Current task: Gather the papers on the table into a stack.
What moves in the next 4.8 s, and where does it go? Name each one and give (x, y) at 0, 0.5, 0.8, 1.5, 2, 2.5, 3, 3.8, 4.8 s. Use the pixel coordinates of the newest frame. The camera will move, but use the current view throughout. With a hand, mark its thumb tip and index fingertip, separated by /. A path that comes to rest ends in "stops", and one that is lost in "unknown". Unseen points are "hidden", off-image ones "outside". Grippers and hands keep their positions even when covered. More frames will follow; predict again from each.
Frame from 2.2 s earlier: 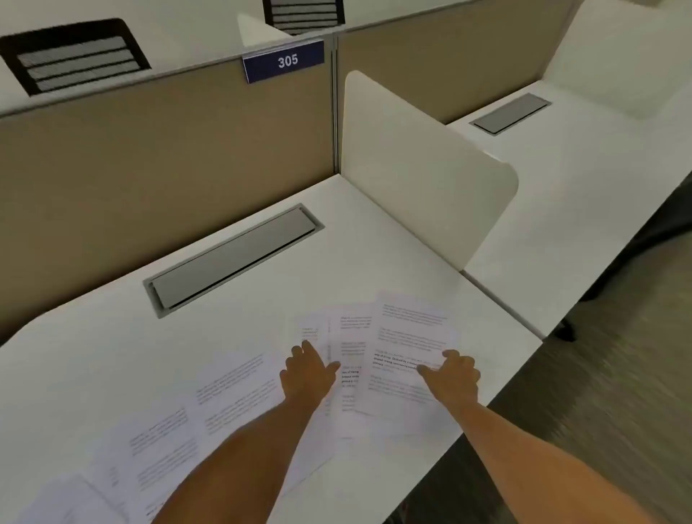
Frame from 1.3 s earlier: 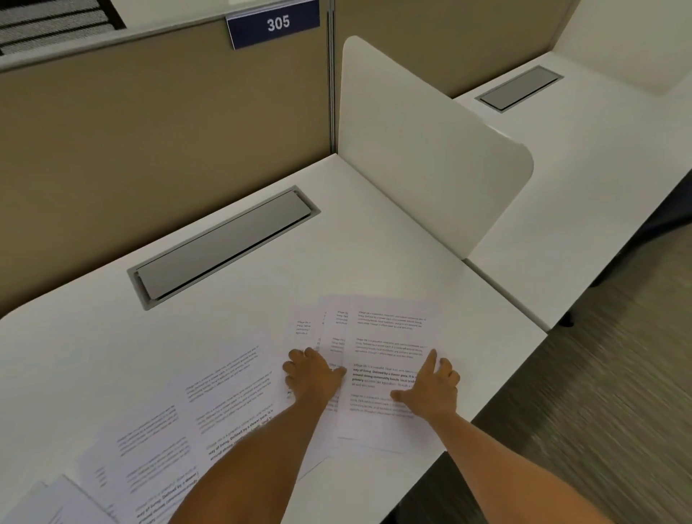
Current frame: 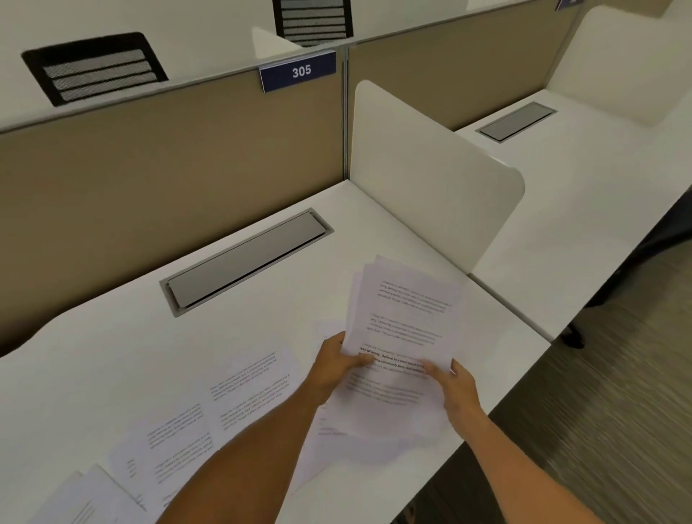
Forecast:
stack of printed white papers: (396, 351) (359, 386) (360, 387) (333, 367) (267, 412) (268, 422) (269, 423) (199, 467) (204, 448)
left hand: (377, 358)/(371, 338) (332, 384)/(322, 374) (329, 386)/(318, 371) (310, 364)/(297, 353) (228, 420)/(223, 415) (229, 438)/(217, 437) (240, 434)/(231, 429) (156, 484)/(150, 474) (165, 448)/(144, 455)
right hand: (419, 363)/(428, 356) (383, 385)/(388, 384) (381, 393)/(397, 378) (356, 365)/(355, 355) (298, 392)/(294, 383) (291, 402)/(302, 380) (295, 400)/(296, 390) (229, 442)/(221, 440) (219, 428)/(245, 395)

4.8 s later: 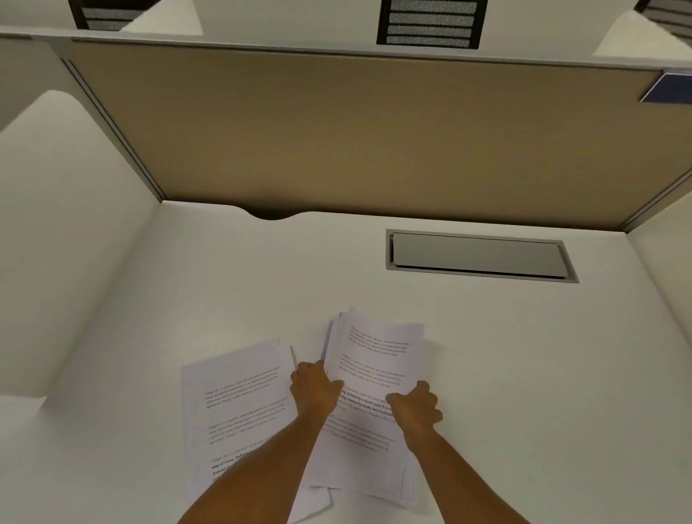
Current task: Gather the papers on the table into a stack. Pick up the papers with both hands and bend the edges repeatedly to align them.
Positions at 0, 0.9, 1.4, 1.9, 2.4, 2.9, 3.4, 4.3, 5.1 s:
stack of printed white papers: (368, 402) (376, 392) (271, 413) (249, 431) (245, 435) (244, 446) (322, 392) (348, 436) (363, 438)
left hand: (343, 378)/(323, 368) (344, 374)/(342, 360) (228, 407)/(228, 392) (206, 427)/(192, 419) (204, 427)/(194, 427) (207, 438)/(183, 425) (279, 408)/(274, 372) (312, 419)/(308, 396) (328, 427)/(325, 414)
right hand: (389, 399)/(417, 385) (406, 377)/(421, 359) (302, 398)/(297, 379) (284, 403)/(285, 386) (264, 415)/(275, 396) (262, 427)/(269, 410) (350, 403)/(356, 379) (381, 423)/(382, 398) (388, 440)/(386, 427)

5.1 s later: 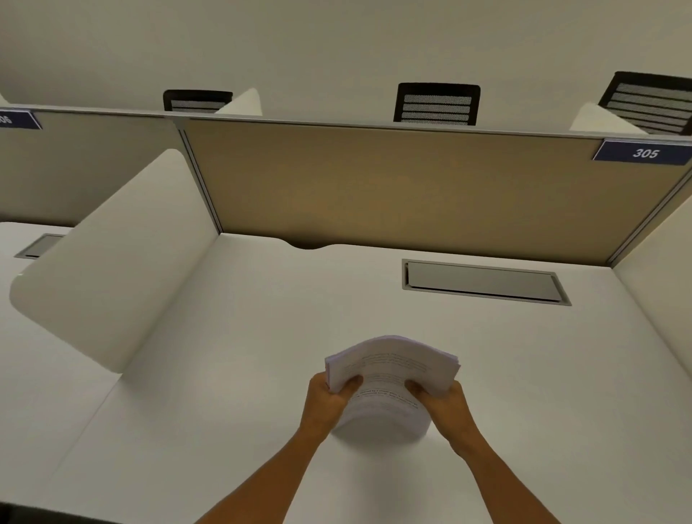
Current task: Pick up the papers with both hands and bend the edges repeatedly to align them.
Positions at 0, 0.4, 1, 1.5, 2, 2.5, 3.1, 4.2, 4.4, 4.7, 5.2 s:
stack of printed white papers: (387, 385) (386, 386) (417, 397) (388, 384) (386, 372) (382, 365) (386, 362) (379, 371) (395, 370) (407, 365) (389, 359)
left hand: (360, 377)/(357, 370) (356, 391)/(355, 381) (378, 346)/(382, 345) (352, 356)/(349, 363) (337, 345)/(338, 349) (341, 364)/(338, 358) (338, 376)/(342, 371) (334, 386)/(327, 370) (341, 353)/(288, 318) (388, 342)/(394, 331) (364, 340)/(363, 337)
right hand: (407, 384)/(406, 372) (408, 393)/(406, 391) (416, 368)/(406, 370) (454, 394)/(448, 381) (434, 375)/(440, 362) (431, 384)/(427, 373) (428, 388)/(430, 376) (435, 375)/(433, 386) (443, 350)/(439, 360) (431, 329)/(419, 336) (429, 342)/(422, 329)

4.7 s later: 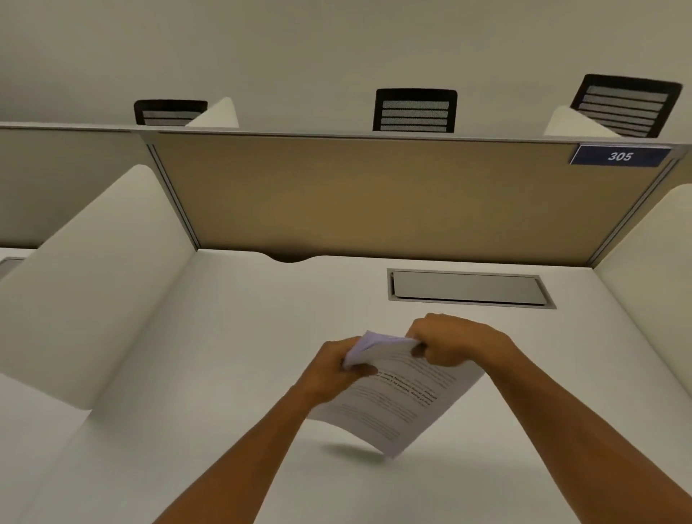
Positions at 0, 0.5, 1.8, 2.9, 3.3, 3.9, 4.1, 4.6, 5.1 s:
stack of printed white papers: (395, 389) (376, 383) (374, 381) (390, 394) (382, 379) (365, 386) (366, 374) stops
left hand: (374, 366)/(379, 353) (349, 364)/(348, 360) (345, 379)/(350, 367) (349, 346)/(333, 284) (335, 355)/(341, 352) (317, 372)/(320, 371) (315, 375)/(320, 365) (314, 381)/(315, 369) (322, 395)/(320, 381)
right hand: (418, 349)/(406, 356) (417, 363)/(409, 349) (400, 376)/(392, 372) (404, 365)/(403, 368) (410, 362)/(401, 361) (424, 383)/(417, 381) (423, 375)/(417, 374) (415, 376)/(412, 367) (410, 390)/(409, 380)

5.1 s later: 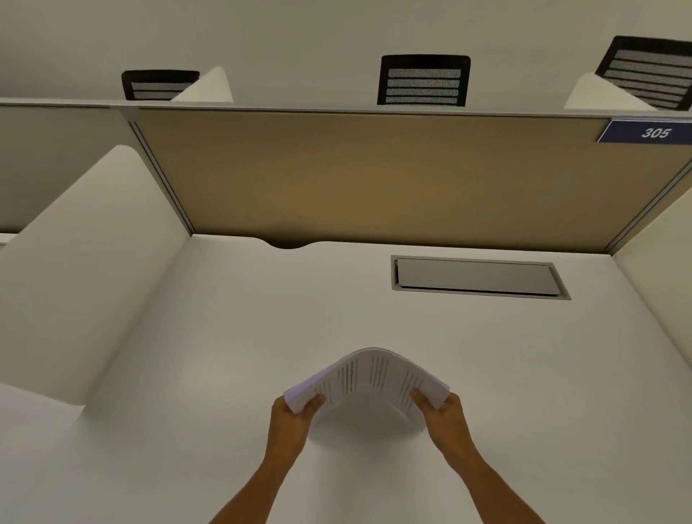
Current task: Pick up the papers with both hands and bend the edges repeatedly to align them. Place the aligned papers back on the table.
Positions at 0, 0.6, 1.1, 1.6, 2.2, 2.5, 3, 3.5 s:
stack of printed white papers: (367, 374) (370, 409) (360, 422) (310, 381) (229, 329) (205, 320) (200, 301) (203, 303)
left hand: (320, 398)/(318, 383) (299, 392)/(299, 379) (340, 411)/(342, 387) (289, 367)/(288, 355) (199, 326)/(200, 318) (169, 316)/(170, 316) (168, 293)/(170, 293) (173, 297)/(176, 298)
right hand: (413, 392)/(412, 382) (420, 384)/(416, 383) (393, 372)/(384, 365) (373, 304)/(372, 312) (273, 333)/(267, 326) (248, 324)/(244, 315) (232, 308)/(224, 305) (230, 309)/(227, 311)

